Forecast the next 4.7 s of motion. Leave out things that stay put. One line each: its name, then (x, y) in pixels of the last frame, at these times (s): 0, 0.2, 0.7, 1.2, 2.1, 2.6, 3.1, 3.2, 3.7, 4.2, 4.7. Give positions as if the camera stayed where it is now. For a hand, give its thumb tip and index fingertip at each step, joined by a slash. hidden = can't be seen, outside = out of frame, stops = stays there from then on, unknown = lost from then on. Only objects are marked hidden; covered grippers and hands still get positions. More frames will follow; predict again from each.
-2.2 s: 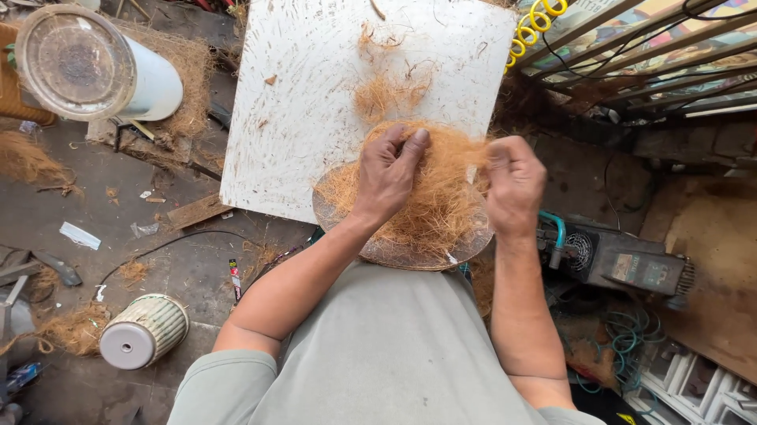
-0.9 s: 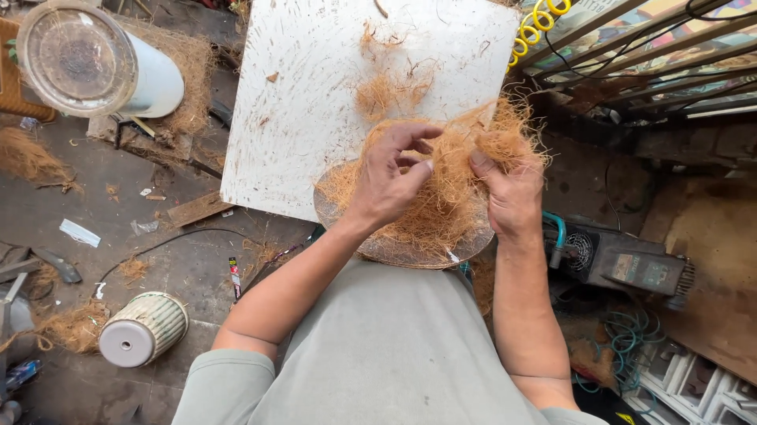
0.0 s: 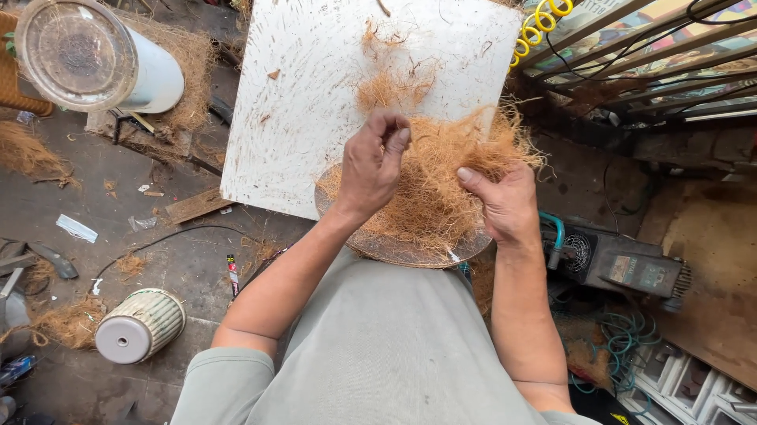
large bunch of coconut fiber: (487, 149) (518, 144) (572, 170) (491, 171) (499, 177) (498, 178) (496, 179) (495, 184) (457, 192) hidden hidden
small tuft of coconut fiber: hidden hidden (290, 51) (349, 79) stops
left hand: (397, 128)/(405, 128) (372, 106)/(376, 98) (279, 32)/(283, 29) (486, 222)/(492, 164) (450, 196)/(445, 169) (451, 201)/(449, 169) (431, 200)/(425, 164) (471, 230)/(470, 160) (443, 219)/(452, 164) (403, 217)/(403, 155) (417, 230)/(434, 172)
right hand: (455, 170)/(470, 140) (482, 172)/(500, 140) (554, 188)/(558, 164) (478, 178)/(483, 170) (474, 191)/(486, 178) (475, 193)/(498, 165) (483, 193)/(505, 175) (477, 197)/(494, 178) (486, 209)/(494, 201) (465, 220)/(472, 199) (487, 250)/(494, 230)

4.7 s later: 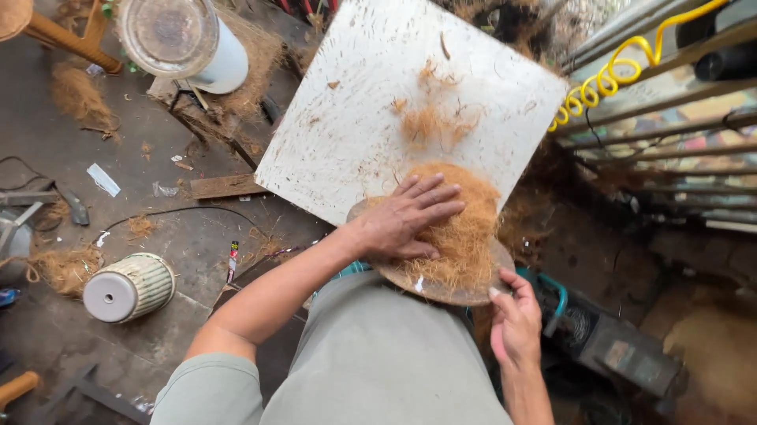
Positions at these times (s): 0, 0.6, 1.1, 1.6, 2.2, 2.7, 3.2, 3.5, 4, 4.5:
hat-shaped mold covered in coconut fiber: (435, 234) (451, 255) (452, 245) stops
left hand: (433, 254)/(463, 204) (467, 280)/(493, 231) (496, 274)/(467, 253) (470, 267)/(460, 260) (464, 268)/(460, 269) (460, 274)/(453, 259) (481, 273)/(488, 241) (507, 285)/(521, 250) (512, 295)/(518, 236) (502, 290)/(506, 235)
right hand: (494, 292)/(504, 274) (495, 264)/(495, 230) (507, 262)/(496, 246) (515, 242)/(515, 242) (511, 271)/(508, 257) (511, 262)/(507, 249) (510, 236)/(506, 249) (519, 241)/(512, 245) (510, 266)/(501, 250) (511, 274)/(503, 258)

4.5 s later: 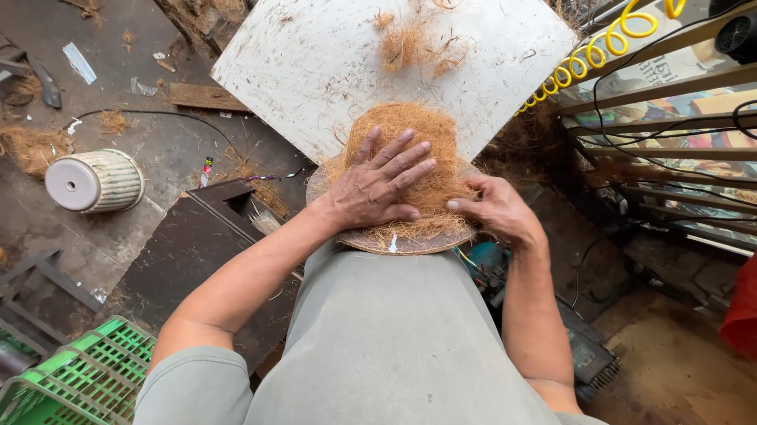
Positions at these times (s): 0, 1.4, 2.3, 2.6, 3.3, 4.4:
hat-shaped mold covered in coconut fiber: (400, 179) (400, 179) (400, 179) (400, 179) (397, 78) (413, 94)
left hand: (422, 223)/(437, 162) (408, 156)/(403, 158) (408, 187)/(411, 125) (292, 189)/(294, 199) (354, 153)/(350, 135) (365, 149)/(353, 138)
right hand: (441, 213)/(438, 195) (420, 175)/(413, 149) (435, 177)/(452, 128) (501, 187)/(496, 177) (522, 133)/(540, 101) (500, 87)/(502, 73)

